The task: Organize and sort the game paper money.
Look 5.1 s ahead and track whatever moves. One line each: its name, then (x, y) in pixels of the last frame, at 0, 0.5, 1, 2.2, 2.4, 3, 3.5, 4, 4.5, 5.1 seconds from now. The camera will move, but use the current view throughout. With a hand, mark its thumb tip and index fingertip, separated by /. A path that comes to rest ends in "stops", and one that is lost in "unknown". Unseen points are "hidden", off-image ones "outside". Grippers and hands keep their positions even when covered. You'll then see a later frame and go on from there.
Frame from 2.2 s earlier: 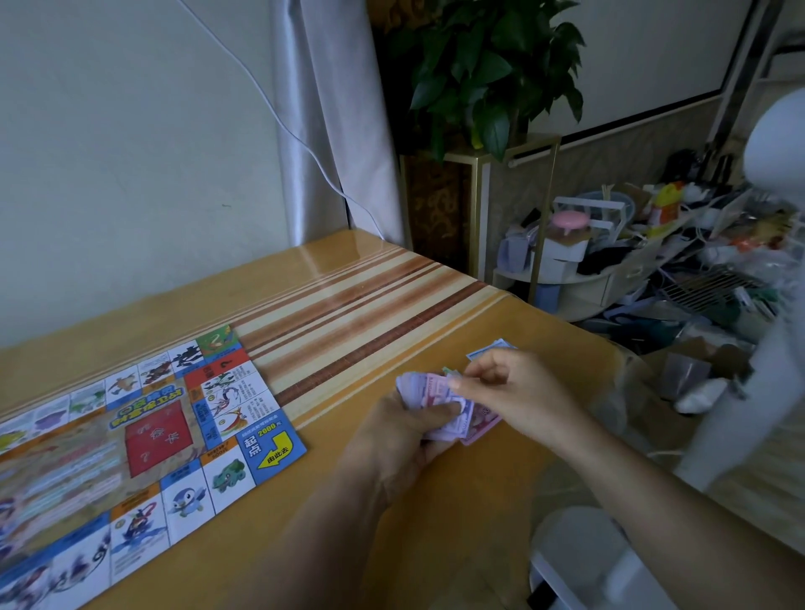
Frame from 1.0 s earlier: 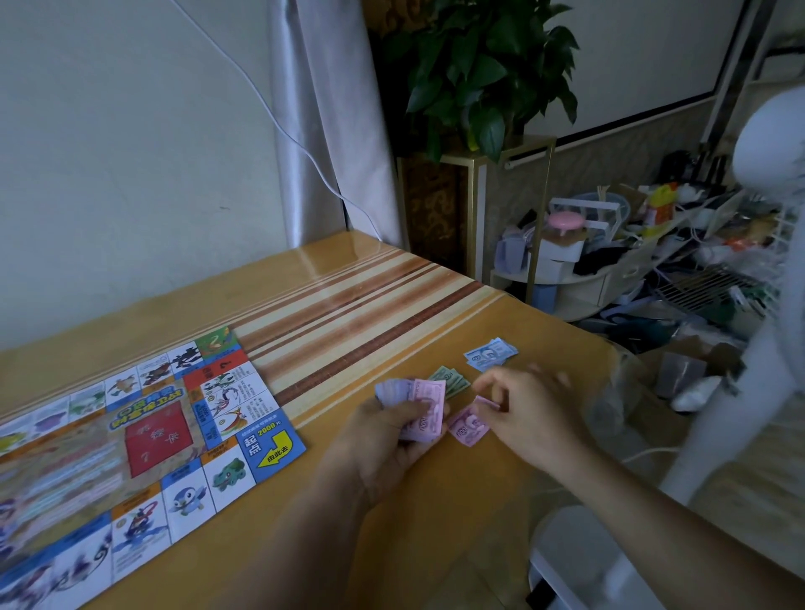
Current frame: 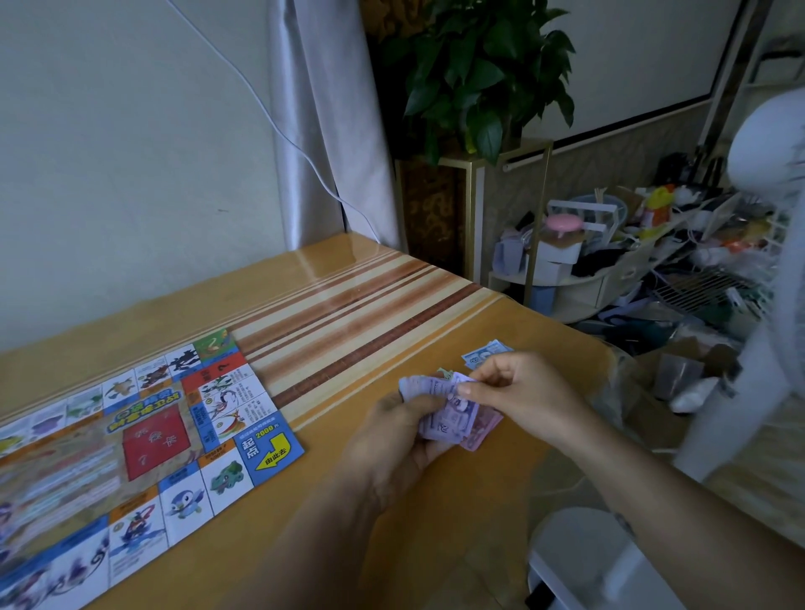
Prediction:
stack of mixed play money: (424, 401) (418, 400) (420, 400) (418, 400) (419, 396) (416, 394) (409, 386) (415, 391) (425, 394) (415, 392)
bunch of purple play banknotes: (453, 411) (463, 404) (466, 401) (473, 394) (473, 390) (471, 374) (520, 350) (527, 386) (521, 387) hidden
pink play banknote: hidden hidden hidden hidden hidden hidden (417, 390) (420, 389) (432, 391) (450, 400)
left hand: (449, 398)/(460, 385) (446, 399)/(453, 381) (451, 398)/(458, 382) (454, 395)/(454, 386) (455, 390)/(460, 381) (447, 380)/(448, 365) (430, 356)/(434, 351) (414, 352)/(436, 365) (431, 382)/(444, 366) (438, 390)/(441, 370)
right hand: (453, 387)/(461, 389) (460, 387)/(463, 384) (460, 388)/(455, 377) (460, 385)/(451, 366) (462, 383)/(452, 363) (466, 356)/(460, 337) (521, 334)/(503, 313) (520, 366)/(509, 337) (537, 379)/(513, 376) (456, 382)/(455, 372)

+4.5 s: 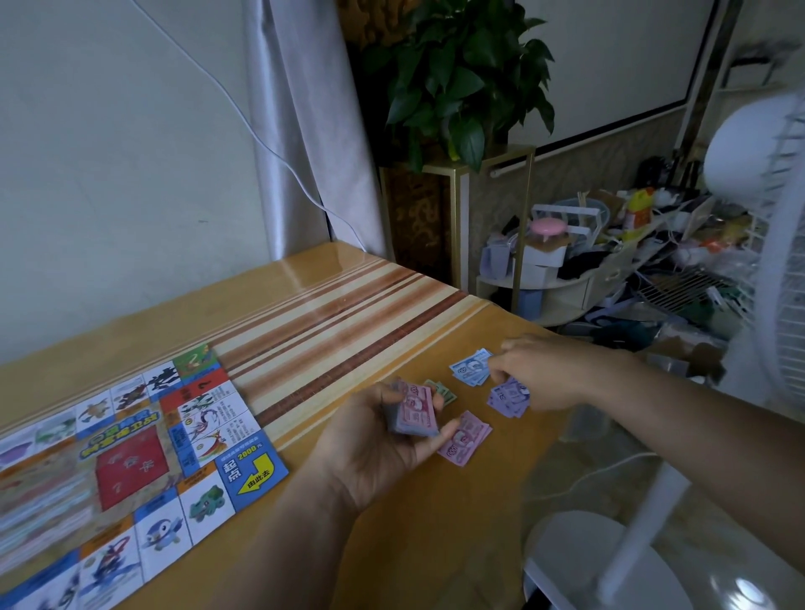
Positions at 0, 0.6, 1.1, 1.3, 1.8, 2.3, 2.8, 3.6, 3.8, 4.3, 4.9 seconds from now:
stack of mixed play money: (411, 410) (401, 408) (396, 412) (399, 410) (386, 407) (401, 404) (401, 413) (391, 398) (386, 405) (392, 408) (403, 415)
pink play banknote: (418, 407) (437, 415) (461, 440) stops
blue play banknote: hidden hidden (418, 418) (429, 415) (480, 360) (479, 362) (478, 365) hidden hidden hidden hidden
purple play banknote: hidden hidden hidden hidden (405, 413) (431, 410) (513, 398) (513, 398) (513, 398) (513, 398) hidden
blue play banknote: hidden hidden hidden hidden hidden hidden (420, 433) (476, 365) stops
purple play banknote: hidden hidden hidden hidden hidden hidden hidden (399, 400) (402, 410) (443, 389) (532, 385)
pink play banknote: hidden hidden hidden hidden hidden hidden hidden hidden hidden (404, 416) (425, 425)
left hand: (417, 397)/(430, 380) (424, 405)/(428, 384) (426, 413)/(420, 387) (430, 406)/(435, 389) (415, 408)/(409, 386) (434, 401)/(431, 384) (430, 412)/(426, 388) (409, 392)/(417, 381) (411, 404)/(411, 383) (415, 404)/(421, 385) (439, 417)/(435, 388)
right hand: (525, 389)/(501, 387) (444, 395)/(442, 385) (434, 378)/(443, 387) (426, 397)/(440, 396) (484, 347)/(486, 335) (431, 384)/(433, 370) (518, 368)/(520, 351) (485, 346)/(486, 339) (476, 341)/(483, 328) (444, 372)/(441, 360) (440, 369)/(452, 370)

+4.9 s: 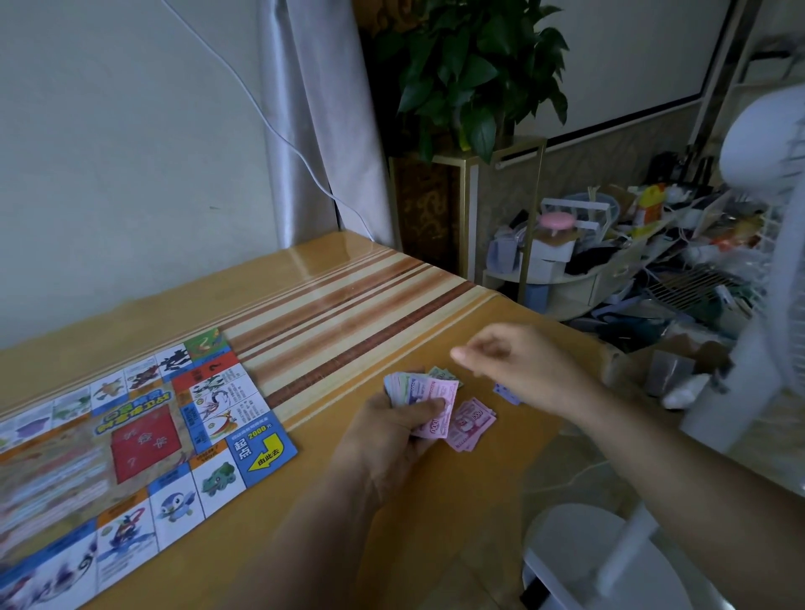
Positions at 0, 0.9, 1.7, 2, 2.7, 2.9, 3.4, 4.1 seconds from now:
stack of mixed play money: (411, 399) (417, 406) (408, 400) (395, 397) (362, 404) (364, 402) (380, 400) (381, 406)
pink play banknote: (434, 406) (462, 429) stops
bunch of green play banknotes: hidden (419, 399) (436, 403) (434, 395) (424, 378) (426, 382) hidden hidden
bunch of pink play banknotes: hidden hidden hidden hidden (366, 402) (370, 402) (411, 394) (442, 382)
left hand: (447, 402)/(443, 373) (453, 406)/(448, 379) (449, 405)/(451, 381) (420, 396)/(431, 378) (372, 377)/(382, 374) (376, 397)/(382, 372) (401, 396)/(409, 372) (401, 392)/(410, 381)
right hand: (448, 354)/(460, 356) (437, 397)/(444, 389) (423, 382)/(439, 386) (424, 379)/(429, 375) (424, 354)/(419, 347) (424, 362)/(428, 354) (404, 381)/(417, 386) (444, 367)/(442, 367)

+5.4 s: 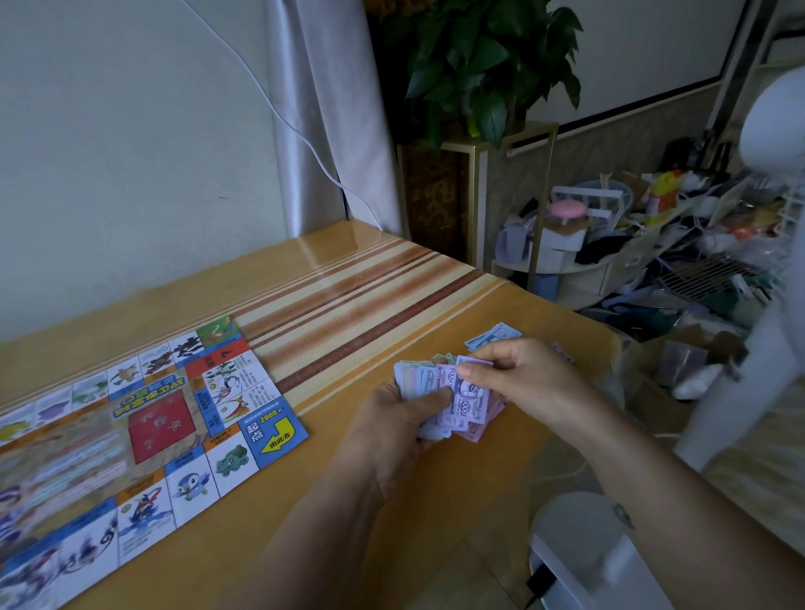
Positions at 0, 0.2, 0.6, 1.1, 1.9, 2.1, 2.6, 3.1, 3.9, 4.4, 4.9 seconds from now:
stack of mixed play money: (419, 392) (422, 393) (426, 392) (425, 386) (409, 375) (407, 373) (403, 370) (385, 372) (390, 374) (411, 382) (410, 382)
bunch of purple play banknotes: (468, 392) (473, 388) (514, 355) (534, 368) hidden hidden hidden (524, 372) (524, 372) hidden hidden
bunch of blue play banknotes: hidden hidden (437, 394) (438, 386) (452, 370) (450, 368) (449, 360) (495, 325) (492, 331) (489, 337) (489, 337)
purple play banknote: hidden hidden hidden hidden hidden hidden hidden (394, 371) (427, 361) (533, 360) (541, 357)
pink play banknote: hidden hidden hidden hidden hidden hidden hidden hidden (402, 377) (419, 381) (441, 387)
left hand: (454, 390)/(461, 377) (464, 386)/(465, 374) (454, 379)/(454, 365) (438, 381)/(432, 348) (439, 373)/(440, 362) (424, 366)/(437, 359) (426, 359)/(429, 354) (402, 356)/(404, 341) (418, 369)/(420, 353) (428, 372)/(434, 360) (445, 385)/(449, 359)
right hand: (454, 367)/(451, 369) (460, 361)/(461, 365) (507, 331)/(505, 318) (536, 346)/(541, 335) (438, 357)/(442, 356) (440, 354)/(447, 356) (443, 347)/(446, 350) (497, 310)/(503, 311) (415, 350)/(426, 349) (537, 341)/(536, 339) (430, 361)/(447, 363)

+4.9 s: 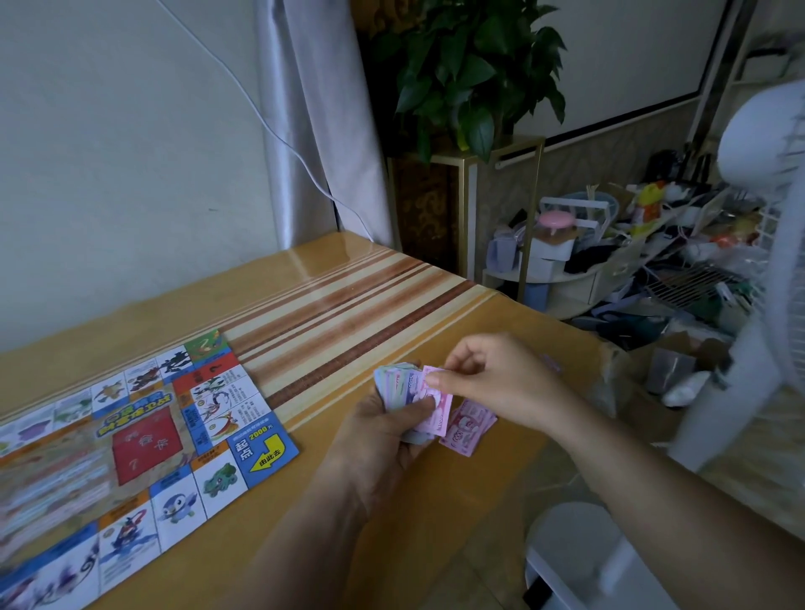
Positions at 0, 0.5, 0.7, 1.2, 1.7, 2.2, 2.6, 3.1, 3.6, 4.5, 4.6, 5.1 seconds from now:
stack of mixed play money: (401, 396) (372, 402) (388, 407) (406, 404) (402, 404) (378, 399) (372, 395) (369, 390) (344, 399) (371, 399) (370, 401) (362, 408)
pink play banknote: (433, 401) (461, 425) (464, 427) (464, 427) (464, 427) (464, 427) (464, 427) (464, 427) (464, 427) (464, 427) (464, 427) hidden
purple play banknote: hidden (379, 412) (403, 418) (510, 371) (521, 369) stops
bunch of green play banknotes: hidden hidden hidden (415, 408) (422, 413) (422, 401) (422, 394) (424, 389) (434, 353) (429, 372) (428, 374) (426, 386)
pink play banknote: hidden hidden hidden hidden hidden hidden hidden (382, 381) (352, 399) (394, 399) (402, 401) (454, 417)
green play banknote: hidden hidden hidden hidden hidden hidden hidden hidden hidden hidden (364, 394) (371, 412)
left hand: (436, 399)/(440, 372) (395, 396)/(393, 373) (417, 404)/(411, 374) (421, 392)/(429, 379) (434, 405)/(429, 371) (415, 394)/(417, 381) (405, 387)/(408, 378) (400, 382)/(399, 375) (360, 372)/(364, 368) (395, 402)/(401, 370) (400, 401)/(405, 373) (383, 399)/(384, 373)
right hand: (422, 374)/(438, 376) (458, 408)/(461, 395) (440, 369)/(455, 375) (519, 345)/(516, 342) (473, 342)/(479, 347) (422, 376)/(423, 365) (414, 374)/(420, 366) (416, 371)/(413, 356) (431, 334)/(426, 320) (380, 372)/(396, 381) (385, 379)/(404, 384) (445, 392)/(447, 392)

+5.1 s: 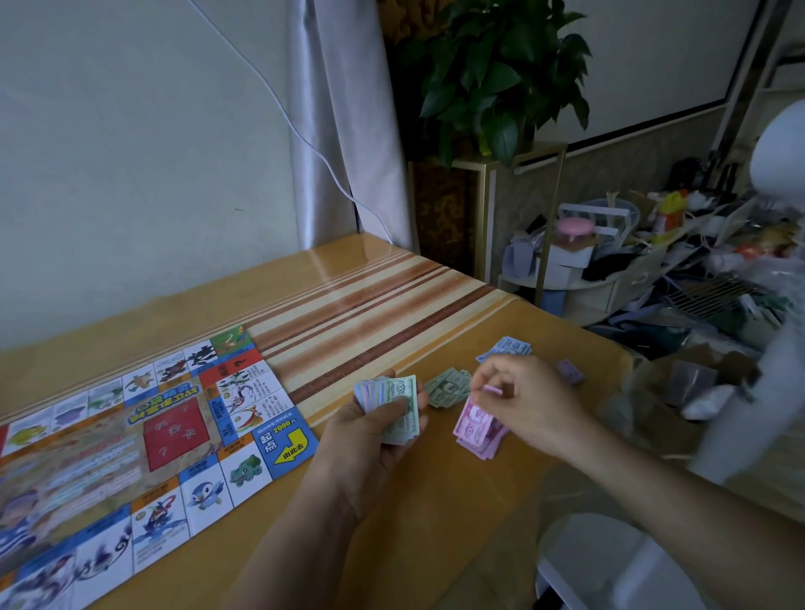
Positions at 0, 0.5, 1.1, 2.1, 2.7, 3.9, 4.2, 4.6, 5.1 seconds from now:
stack of mixed play money: (385, 406) (406, 407) (378, 405) (403, 394) (383, 403) (406, 423) (403, 422) (423, 416) (426, 410)
green play banknote: (400, 409) (434, 409) (440, 389) (453, 388) (453, 388) hidden hidden hidden hidden
blue play banknote: hidden hidden (386, 406) (506, 352) stops
green play banknote: hidden hidden hidden (419, 391) (411, 394) (460, 389) stops
pink play banknote: hidden hidden hidden hidden (391, 409) (465, 402) (478, 435) (487, 435) (487, 435)
purple play banknote: hidden hidden hidden hidden hidden (414, 423) (421, 424) (463, 409) (542, 380)
left hand: (406, 399)/(407, 373) (439, 401)/(434, 375) (394, 398)/(393, 373) (422, 387)/(420, 361) (411, 389)/(408, 372) (413, 401)/(422, 377) (426, 421)/(422, 378) (446, 411)/(452, 376) (450, 399)/(448, 372)
right hand: (467, 393)/(470, 394) (422, 391)/(434, 387) (436, 367)/(445, 361) (506, 336)/(515, 328) (406, 376)/(402, 365) (467, 376)/(470, 374) (472, 402)/(480, 399) (454, 396)/(460, 394) (551, 362)/(557, 354)

